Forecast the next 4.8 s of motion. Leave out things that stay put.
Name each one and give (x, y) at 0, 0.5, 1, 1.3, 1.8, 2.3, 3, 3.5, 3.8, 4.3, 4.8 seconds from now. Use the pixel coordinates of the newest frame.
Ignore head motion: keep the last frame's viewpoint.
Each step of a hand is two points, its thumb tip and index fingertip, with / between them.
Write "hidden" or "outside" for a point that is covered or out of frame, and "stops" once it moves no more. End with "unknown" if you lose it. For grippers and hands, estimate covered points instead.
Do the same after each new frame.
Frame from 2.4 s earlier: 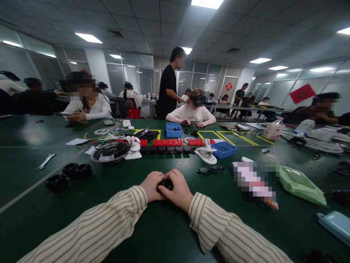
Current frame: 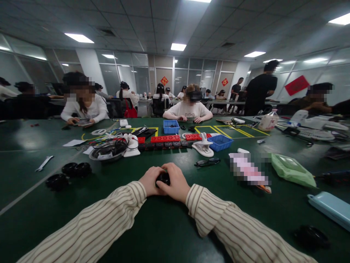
right hand: (159, 183)/(161, 170) (163, 185)/(158, 178) (158, 183)/(161, 175) (164, 187)/(158, 181) (159, 182)/(163, 173) (160, 182)/(159, 170) (164, 184)/(158, 174) (160, 182)/(161, 175) (166, 185)/(156, 175) (158, 181)/(163, 171) (163, 183)/(158, 172)

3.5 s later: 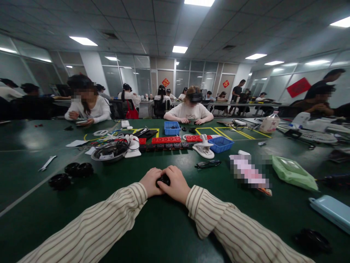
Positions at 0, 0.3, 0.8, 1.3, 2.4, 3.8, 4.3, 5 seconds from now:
right hand: (160, 183)/(162, 176) (166, 186)/(157, 176) (159, 183)/(163, 172) (164, 185)/(158, 174) (159, 182)/(164, 172) (165, 187)/(157, 182) (159, 183)/(164, 175) (158, 184)/(164, 174)

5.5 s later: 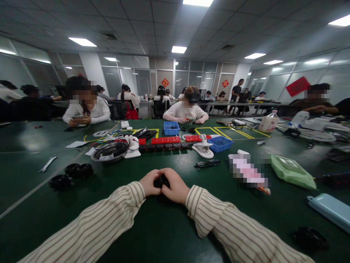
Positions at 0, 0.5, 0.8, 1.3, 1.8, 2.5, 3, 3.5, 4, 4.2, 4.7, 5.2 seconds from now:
black round plastic housing: (160, 183) (162, 180) (160, 183) (162, 179) (162, 179) (160, 181) (161, 180) (162, 180) (160, 182) (162, 181) (155, 178) (101, 183)
small black round insert: (164, 180) (165, 178) (164, 180) (165, 177) (165, 176) (164, 179) (164, 178) (165, 178) (164, 181) (165, 179) (173, 168) (171, 172)
left hand: (162, 190)/(166, 179) (164, 189)/(164, 178) (162, 190)/(167, 177) (165, 188)/(163, 180) (165, 189)/(166, 174) (163, 188)/(166, 178) (163, 187)/(164, 179) (166, 193)/(164, 176) (162, 191)/(167, 180) (164, 191)/(167, 176) (159, 183)/(157, 176) (107, 186)/(103, 176)
right hand: (165, 186)/(158, 175) (161, 183)/(162, 172) (164, 186)/(158, 169) (161, 181)/(162, 172) (162, 182)/(162, 168) (163, 185)/(158, 173) (161, 183)/(160, 176) (157, 186)/(162, 173) (164, 185)/(157, 175) (159, 184)/(161, 171) (170, 169)/(172, 164) (166, 172)/(172, 169)

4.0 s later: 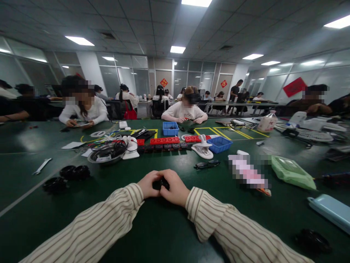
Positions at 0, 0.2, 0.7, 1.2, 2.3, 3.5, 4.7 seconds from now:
black round plastic housing: (159, 185) (161, 183) (155, 179) (99, 185) (67, 186) stops
small black round insert: (164, 183) (165, 181) (173, 169) (170, 173) (164, 179) (62, 175) hidden
left hand: (162, 193)/(166, 181) (164, 193)/(167, 178) (158, 185)/(157, 178) (105, 188)/(101, 178) (165, 181)/(166, 174) (72, 179)/(65, 169) unknown
right hand: (163, 187)/(157, 177) (158, 187)/(160, 173) (170, 171)/(172, 166) (166, 174)/(171, 171) (161, 188)/(161, 168) (164, 176)/(163, 172) (225, 170)/(218, 159)

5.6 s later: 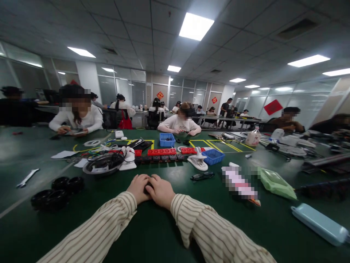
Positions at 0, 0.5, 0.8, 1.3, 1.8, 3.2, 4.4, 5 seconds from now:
black round plastic assembly: (148, 188) (155, 186) (156, 189) (157, 187) (163, 191) (161, 194) (160, 197) (161, 197)
left hand: (152, 194)/(153, 181) (152, 192)/(156, 188) (155, 196)/(159, 187) (158, 196)/(160, 187) (163, 208)/(160, 191) (161, 205)/(161, 193) (160, 204)/(159, 195) (159, 204)/(159, 197)
right hand: (147, 186)/(147, 181) (150, 188)/(156, 183) (158, 195)/(150, 185) (156, 186)/(156, 185) (158, 195)/(162, 183) (157, 200)/(157, 190) stops

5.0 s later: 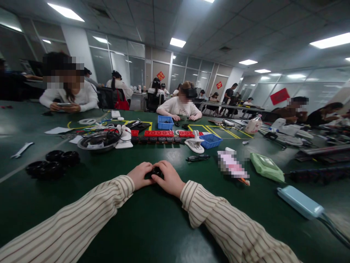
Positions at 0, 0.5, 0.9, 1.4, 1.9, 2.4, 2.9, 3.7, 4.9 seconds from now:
black round plastic assembly: (155, 173) (156, 172) (151, 162) (156, 160) (155, 163) (156, 163) (157, 165) (156, 164) (152, 169)
left hand: (155, 180)/(154, 173) (155, 179)/(155, 173) (156, 167)/(155, 163) (157, 167)/(156, 159) (158, 171)/(158, 164) (156, 169)/(155, 164) (159, 175)/(158, 162) (160, 176)/(158, 158) (159, 177)/(153, 161)
right hand: (153, 177)/(153, 167) (152, 176)/(155, 162) (155, 162)/(150, 159) (152, 161)/(155, 157) (156, 162)/(153, 156) (154, 165)/(155, 160) (153, 165)/(156, 157) (153, 164)/(157, 157) (152, 162)/(163, 153)

